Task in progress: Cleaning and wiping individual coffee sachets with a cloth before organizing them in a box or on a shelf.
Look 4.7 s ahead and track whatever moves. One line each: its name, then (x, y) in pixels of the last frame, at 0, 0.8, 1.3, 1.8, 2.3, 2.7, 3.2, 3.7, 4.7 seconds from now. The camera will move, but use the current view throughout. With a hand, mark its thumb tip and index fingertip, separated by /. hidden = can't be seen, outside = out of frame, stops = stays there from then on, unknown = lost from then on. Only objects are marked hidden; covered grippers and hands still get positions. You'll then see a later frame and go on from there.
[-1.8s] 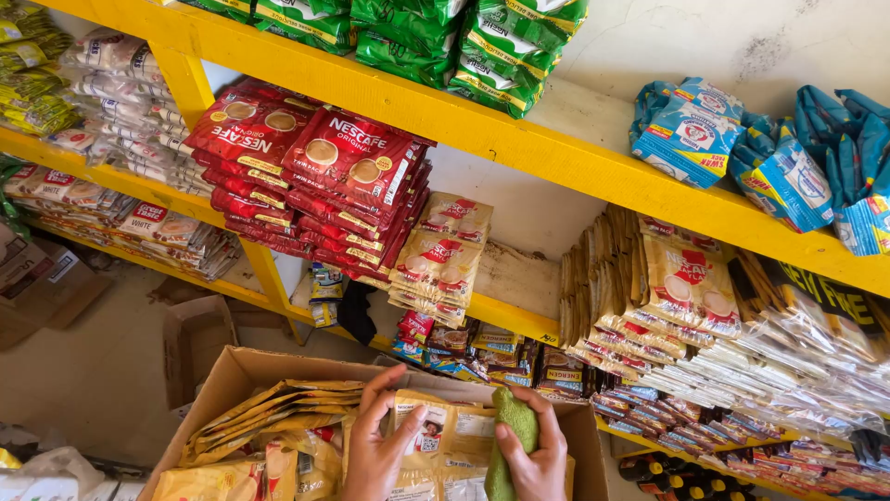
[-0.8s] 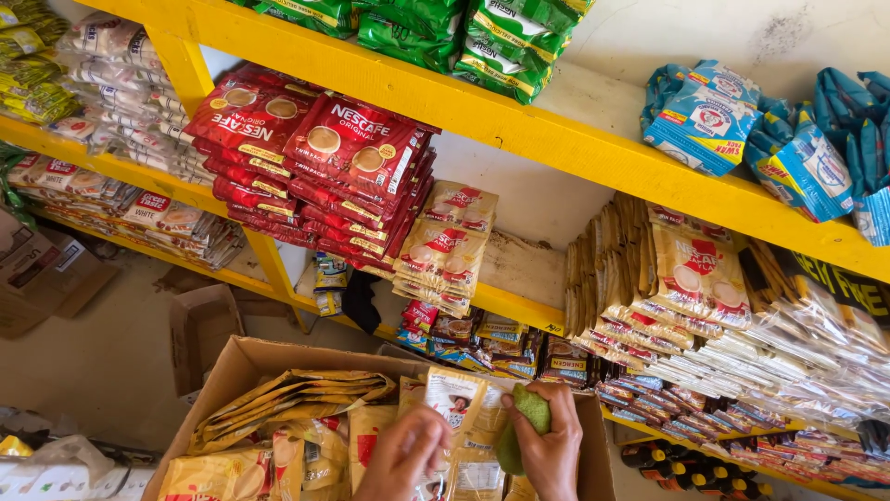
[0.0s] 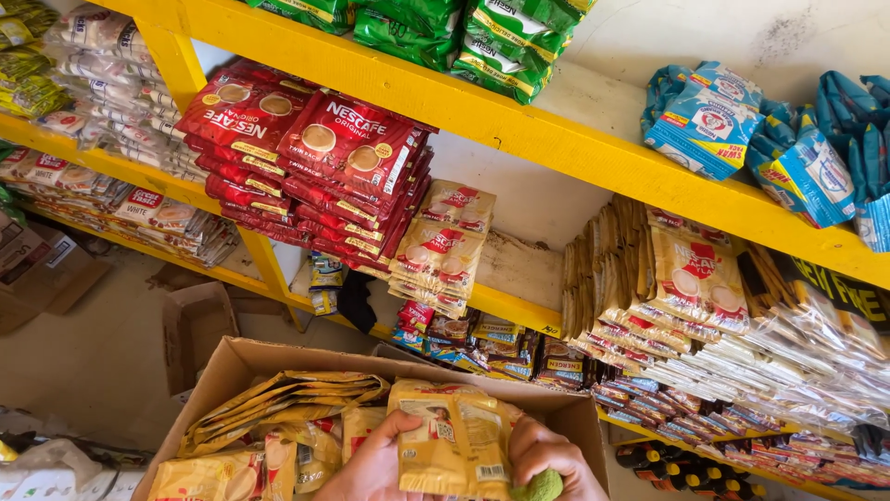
green cloth: (540, 486) (559, 453) (542, 453) (541, 432) (450, 445) (451, 434) (500, 428) (455, 434) (474, 404)
strip of gold Nescafe sachets: (452, 440) (467, 445) (467, 449) (459, 437) (442, 423) (440, 424) (440, 439) (426, 437) (439, 442)
left hand: (417, 422)/(461, 425) (432, 496)/(450, 448) (457, 495)/(474, 426) (425, 424)/(445, 424) (421, 425)/(453, 413) (410, 406)/(450, 399) (421, 414)/(462, 400) (416, 411)/(450, 403) (418, 423)/(452, 417)
right hand: (515, 499)/(520, 490) (538, 465)/(524, 410) (515, 447)/(514, 405) (554, 389)/(546, 371) (487, 412)/(477, 402) (443, 446)/(459, 428) (530, 416)/(524, 416) (476, 407)/(470, 385) (481, 409)/(491, 362)

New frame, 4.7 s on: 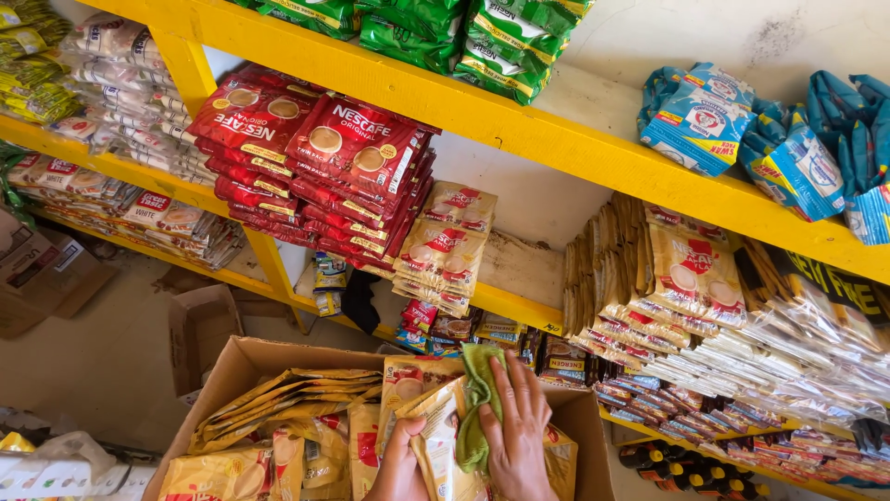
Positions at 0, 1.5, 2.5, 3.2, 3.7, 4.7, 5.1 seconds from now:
green cloth: (477, 401) (439, 415) (438, 419) (458, 409) (457, 441) (468, 410) (453, 423)
strip of gold Nescafe sachets: (442, 438) (455, 415) (459, 421) (443, 427) (447, 418) (446, 433) (440, 413)
left hand: (421, 420)/(455, 414) (411, 403)/(455, 392) (420, 423)/(451, 409) (420, 415)/(461, 407) (430, 439)/(460, 429) (440, 444)/(471, 434) (389, 401)/(440, 392)
right hand: (484, 406)/(494, 359) (444, 449)/(445, 410) (449, 454)/(439, 419) (464, 434)/(459, 402) (454, 455)/(451, 448) (472, 435)/(468, 406) (450, 460)/(446, 433)

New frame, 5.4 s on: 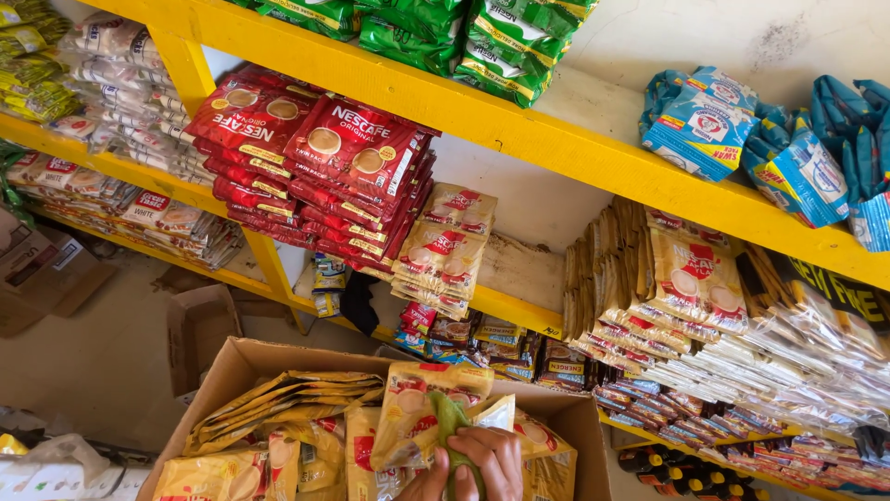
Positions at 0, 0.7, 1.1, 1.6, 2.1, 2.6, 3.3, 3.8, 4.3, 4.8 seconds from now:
green cloth: (451, 429) (418, 436) (436, 418) (451, 414) (484, 403) (464, 406) (492, 397) (457, 410) (501, 424) (525, 427)
strip of gold Nescafe sachets: (445, 424) (462, 424) (444, 419) (441, 437) (443, 448) (440, 445) (455, 449) (444, 442) (457, 442) (465, 454)
left hand: (415, 430)/(446, 427) (390, 405)/(442, 415) (379, 390)/(443, 395) (399, 400)/(460, 402) (399, 397)/(448, 411) (391, 389)/(448, 395) (424, 413)/(469, 421) (403, 398)/(453, 399) (446, 466)/(467, 459) (434, 485)/(471, 462)
right hand: (450, 459)/(448, 441) (411, 475)/(412, 454) (439, 449)/(435, 421) (452, 444)/(449, 423) (497, 404)/(495, 382) (474, 422)/(472, 400) (501, 398)/(495, 381) (456, 433)/(455, 411) (518, 396)/(513, 381) (534, 397)/(512, 393)

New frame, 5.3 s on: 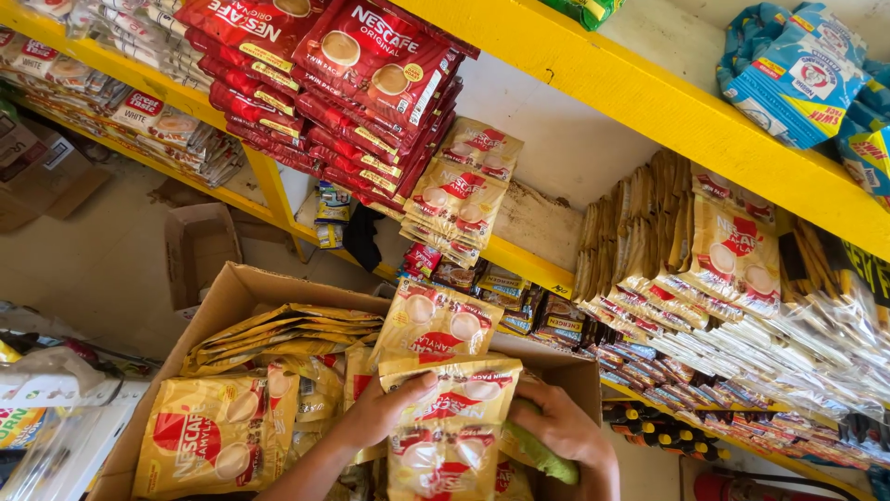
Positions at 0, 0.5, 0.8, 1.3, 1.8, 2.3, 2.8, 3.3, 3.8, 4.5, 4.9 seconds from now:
strip of gold Nescafe sachets: (448, 415) (445, 407) (457, 411) (462, 407) (460, 409) (484, 436) (501, 445) (503, 445) (513, 453) (554, 452) (562, 474)
left hand: (426, 384)/(439, 362) (412, 389)/(435, 372) (441, 401)/(458, 389) (450, 374)/(421, 355) (452, 381)/(448, 378) (421, 348)/(414, 322) (473, 381)/(470, 333) (424, 331)/(427, 326) (155, 174)/(140, 175) (351, 266)/(357, 256) (455, 400)/(466, 408)
right hand: (516, 413)/(495, 389) (522, 379)/(501, 353) (519, 384)/(518, 368) (532, 388)/(534, 377) (516, 394)/(517, 370) outside outside outside outside outside outside

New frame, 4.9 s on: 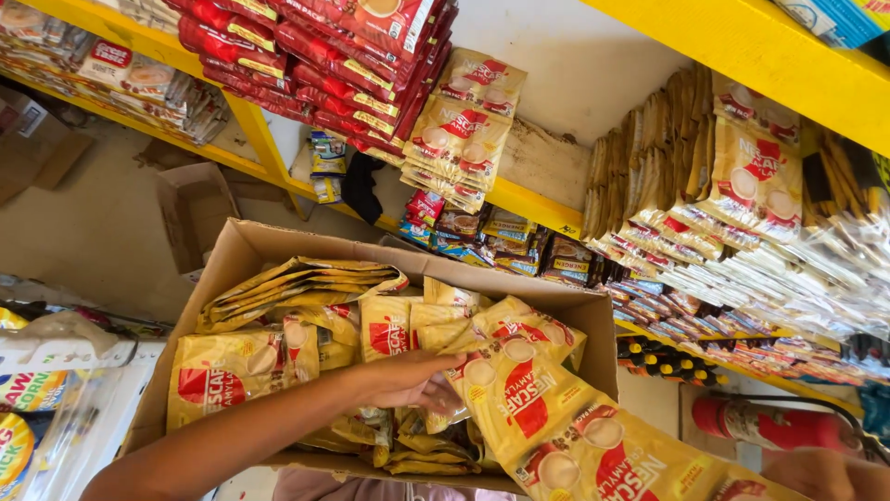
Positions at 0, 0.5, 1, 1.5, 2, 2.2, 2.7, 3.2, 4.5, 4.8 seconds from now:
strip of gold Nescafe sachets: (570, 424) (568, 397) (534, 350) (554, 348) (569, 345) (566, 332) (588, 353) (653, 392) (528, 344) (517, 335)
left hand: (460, 358)/(471, 365) (482, 321)/(494, 313) (471, 339)/(493, 331) (498, 389)/(522, 329) (484, 323)/(492, 270) (453, 279)/(441, 204) (433, 249)/(428, 208) (484, 309)/(486, 303) (500, 341)/(506, 300) (482, 333)/(488, 296)
right hand: outside (747, 430)/(734, 437) (608, 341)/(613, 334) (628, 332)/(629, 325) (742, 331)/(736, 328) (818, 359)/(802, 363) outside/(880, 460) outside (598, 235)/(585, 238) (581, 264)/(553, 265)

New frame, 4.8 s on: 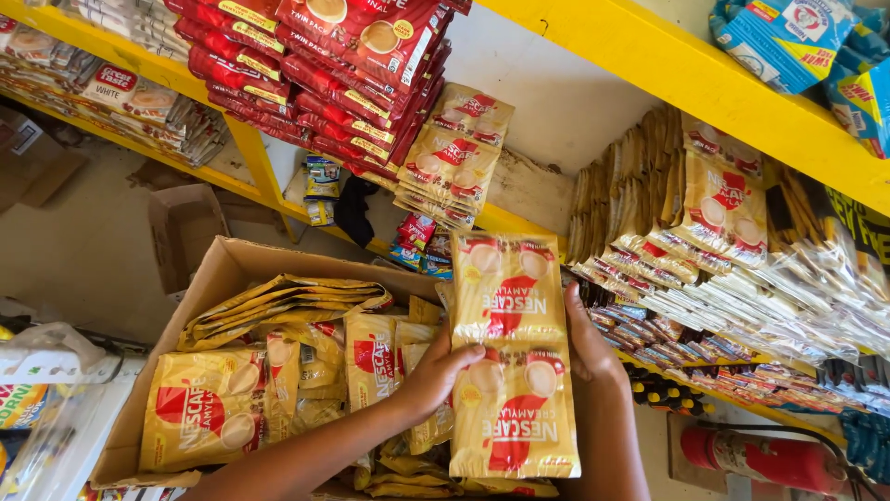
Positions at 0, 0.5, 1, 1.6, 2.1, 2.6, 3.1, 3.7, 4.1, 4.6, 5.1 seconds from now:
left hand: (478, 353)/(484, 317) (481, 345)/(467, 294) (486, 389)/(469, 318) (460, 367)/(453, 342) (457, 323)/(441, 293) (464, 333)/(455, 329) (468, 335)/(458, 333) (477, 354)/(481, 314) (475, 366)/(482, 337) (481, 364)/(478, 355) (477, 359)/(487, 332)
right hand: (573, 287)/(546, 287) (538, 348)/(537, 296) (556, 399)/(551, 343) (538, 394)/(533, 369) (541, 362)/(537, 343) (568, 372)/(547, 349) (560, 358)/(554, 344) (567, 353)/(606, 331) (553, 353)/(578, 338) (555, 369)/(609, 357) (555, 354)/(581, 349)

